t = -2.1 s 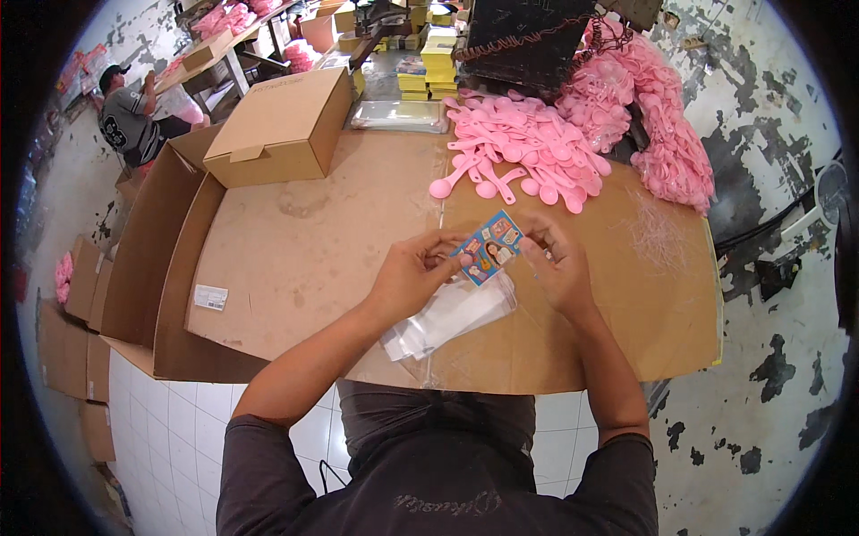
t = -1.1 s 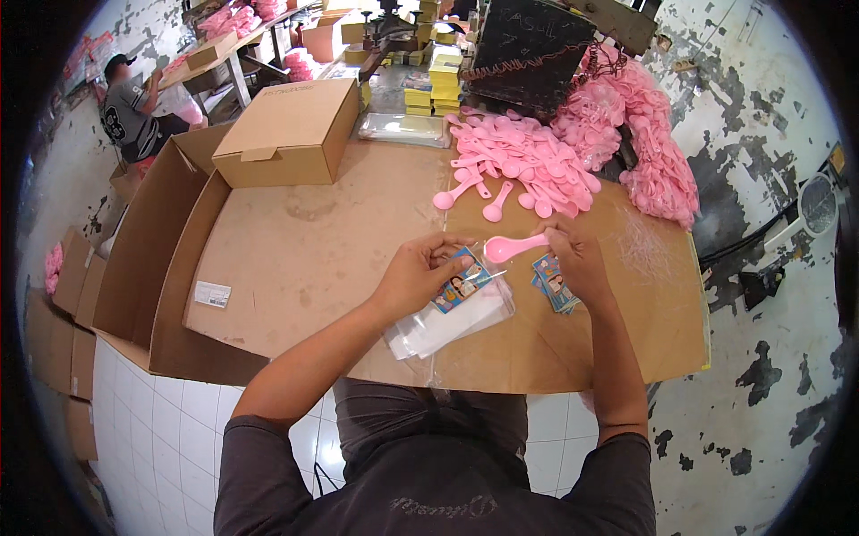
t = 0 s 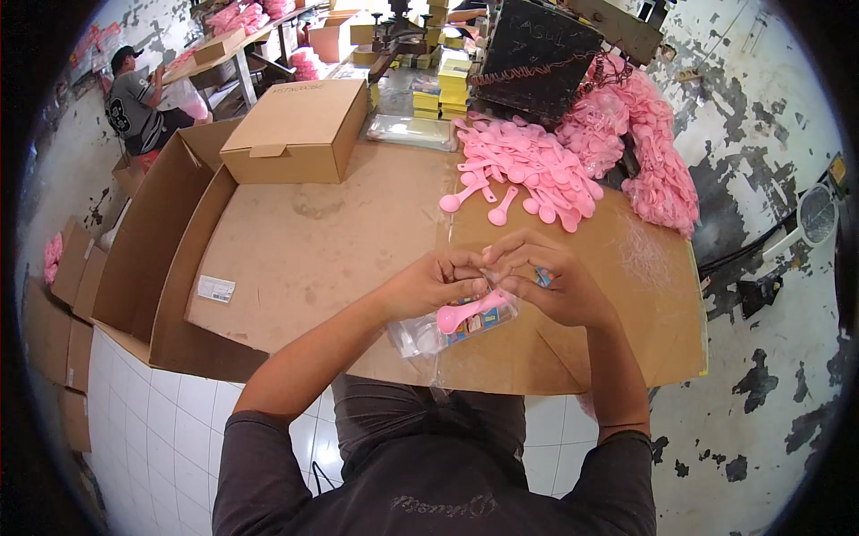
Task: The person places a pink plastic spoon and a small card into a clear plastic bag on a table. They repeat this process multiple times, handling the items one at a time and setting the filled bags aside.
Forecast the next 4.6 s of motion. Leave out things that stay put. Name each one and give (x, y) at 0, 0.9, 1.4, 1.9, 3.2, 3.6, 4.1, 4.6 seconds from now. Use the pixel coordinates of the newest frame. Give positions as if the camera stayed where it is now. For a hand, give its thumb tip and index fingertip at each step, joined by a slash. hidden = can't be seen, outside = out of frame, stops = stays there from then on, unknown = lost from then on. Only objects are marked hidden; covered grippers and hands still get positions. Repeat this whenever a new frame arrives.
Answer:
blue picture card with yellow back: (476, 315) (491, 310) (488, 314) (464, 306) (479, 291) (479, 295) (476, 290) (314, 201)
clear plastic bag: (467, 315) (487, 310) (483, 317) (461, 306) (479, 293) (479, 297) (476, 292) (313, 201)
pink plastic spoon: (467, 311) hidden hidden (476, 290) hidden (482, 297) (484, 290) hidden
left hand: (484, 284)/(502, 268) (507, 266)/(511, 260) (502, 282)/(501, 263) (486, 262)/(490, 248) (459, 262)/(466, 251) (461, 266)/(467, 258) (462, 260)/(466, 240) (283, 218)/(294, 208)
right hand: (514, 284)/(497, 265) (527, 255)/(529, 236) (521, 246)/(529, 234) (674, 263)/(671, 248) (505, 263)/(497, 258) (507, 268)/(498, 266) (496, 285)/(487, 257) (547, 252)/(550, 234)

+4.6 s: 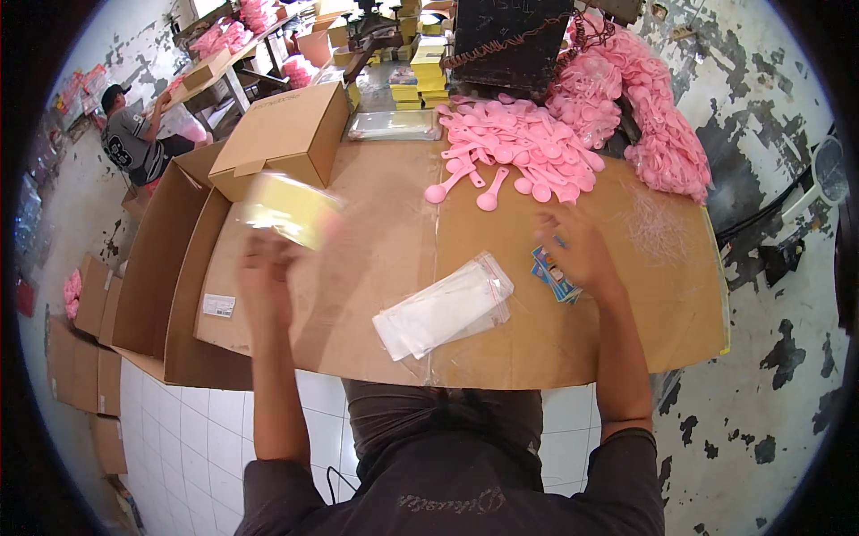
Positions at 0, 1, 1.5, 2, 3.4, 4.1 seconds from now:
blue picture card with yellow back: (553, 272) (555, 249) (492, 291) (506, 256) (407, 283) (428, 295)
clear plastic bag: (443, 304) (449, 304) (441, 304) (440, 293) (444, 273) (447, 296)
pink plastic spoon: (493, 190) (493, 190) (493, 190) (493, 190) (490, 201) (503, 248)
left hand: (264, 233)/(276, 221) (456, 276)/(452, 267) (451, 269)/(453, 255) (449, 257)/(453, 234) (450, 238)/(453, 224) (465, 263)/(470, 245)
right hand: (542, 234)/(544, 214) (569, 240)/(575, 235) (503, 292)/(497, 282) (512, 255)/(512, 250) (510, 209)/(499, 198) (520, 230)/(514, 228)

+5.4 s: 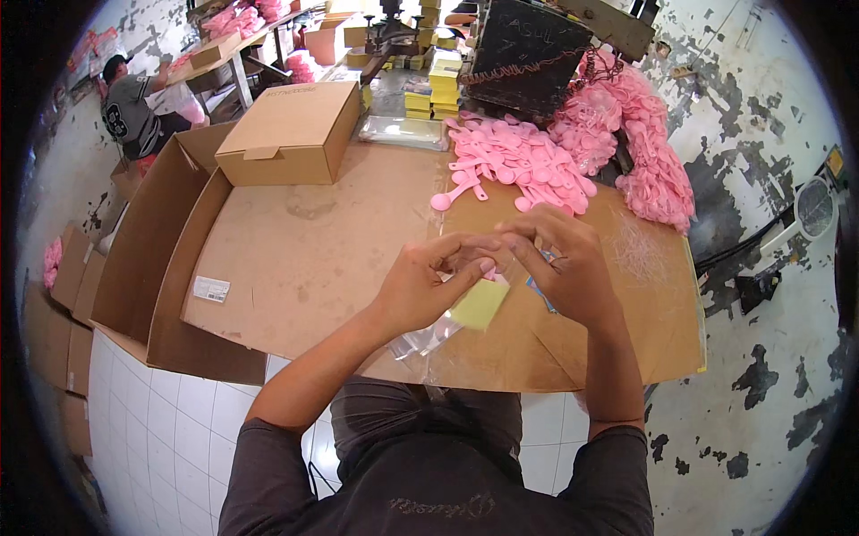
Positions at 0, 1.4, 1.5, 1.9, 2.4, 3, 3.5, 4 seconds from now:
blue picture card with yellow back: (479, 303) (463, 281) (464, 281) (475, 279) (473, 286) (471, 289) (474, 269) (186, 125)
clear plastic bag: (467, 307) (463, 273) (465, 273) (475, 278) (473, 287) (471, 290) (474, 269) (186, 126)
pink plastic spoon: (489, 275) (463, 263) (464, 263) (477, 263) (478, 269) (474, 276) (479, 256) hidden
left hand: (486, 270)/(492, 241) (461, 235)/(465, 222) (462, 236)/(466, 224) (463, 246)/(468, 239) (453, 257)/(461, 250) (452, 258)/(456, 253) (458, 243)/(458, 235) (288, 159)/(303, 144)
right hand: (514, 244)/(512, 234) (591, 238)/(587, 220) (566, 245)/(561, 227) (496, 256)/(487, 246) (500, 259)/(491, 252) (493, 263)/(485, 257) (491, 269)/(485, 239) (528, 232)/(527, 220)

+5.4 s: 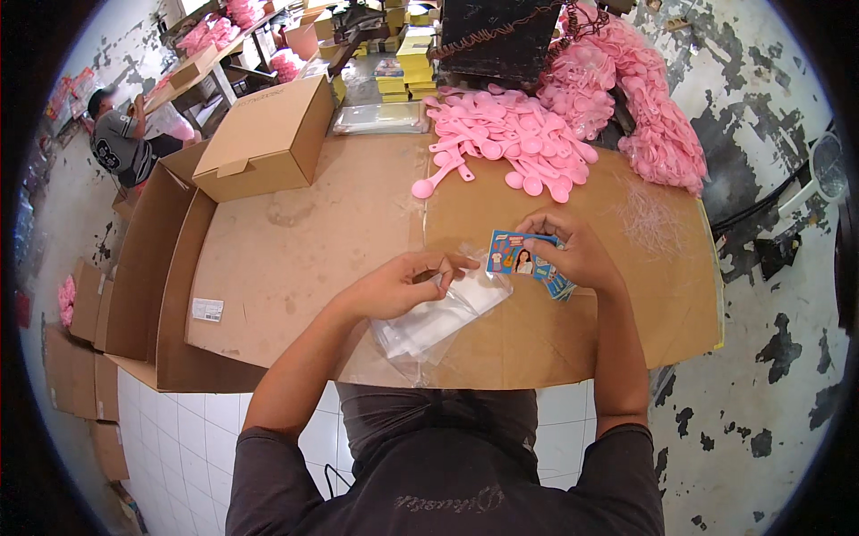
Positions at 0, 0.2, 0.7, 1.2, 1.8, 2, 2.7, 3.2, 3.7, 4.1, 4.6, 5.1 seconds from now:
blue picture card with yellow back: (519, 255) (509, 251) (486, 277) (434, 277) (424, 270) (439, 286) (438, 316) (443, 299) (438, 314) (434, 286) (444, 279) (454, 269)
clear plastic bag: (443, 306) (440, 307) (443, 308) (443, 280) (433, 275) (439, 293) (438, 317) (444, 310) (440, 319) (442, 285) (449, 285) (460, 281)
pink plastic spoon: (432, 181) (432, 181) (432, 181) (432, 181) (484, 216) (490, 245) (452, 309) (421, 335) (422, 338) (429, 303) (444, 300) (451, 291)
left hand: (444, 287)/(445, 287) (453, 271)/(453, 267) (467, 277)/(470, 246) (447, 243)/(446, 219) (443, 236)/(444, 222) (455, 252)/(457, 238) (459, 271)/(478, 244) (460, 269)/(473, 233) (462, 263)/(465, 233) (445, 241)/(453, 218) (448, 230)/(454, 207) (442, 231)/(451, 214)
right hand: (527, 248)/(522, 236) (519, 244)/(513, 229) (493, 265)/(482, 249) (476, 214)/(463, 207) (504, 221)/(496, 211) (516, 236)/(507, 230) (475, 291)/(467, 279) (482, 241)/(485, 232) (466, 246)/(466, 230) (582, 232)/(589, 242) (642, 206)/(637, 183) (478, 251)/(466, 230)

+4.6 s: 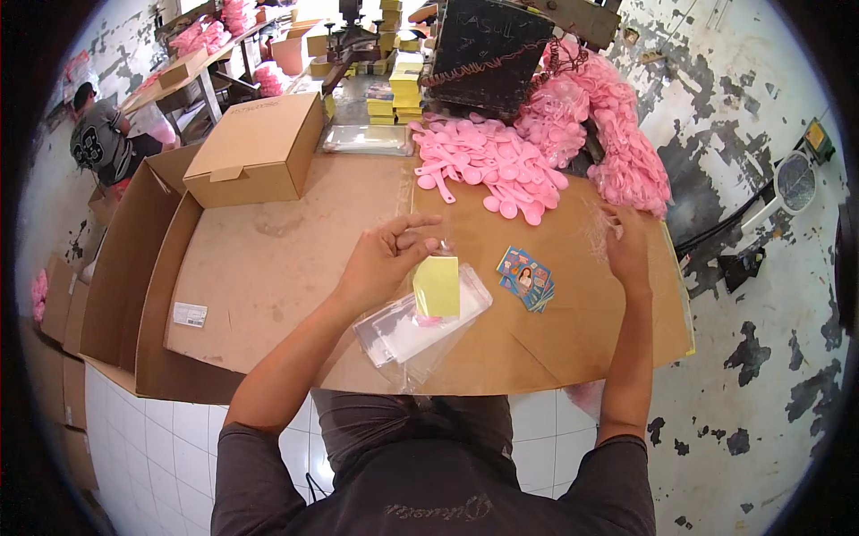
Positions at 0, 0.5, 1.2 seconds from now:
left hand: (437, 245)/(441, 225) (431, 246)/(438, 231) (430, 254)/(438, 248)
right hand: (610, 227)/(606, 207) (463, 266)/(452, 246) (466, 257)/(459, 247)

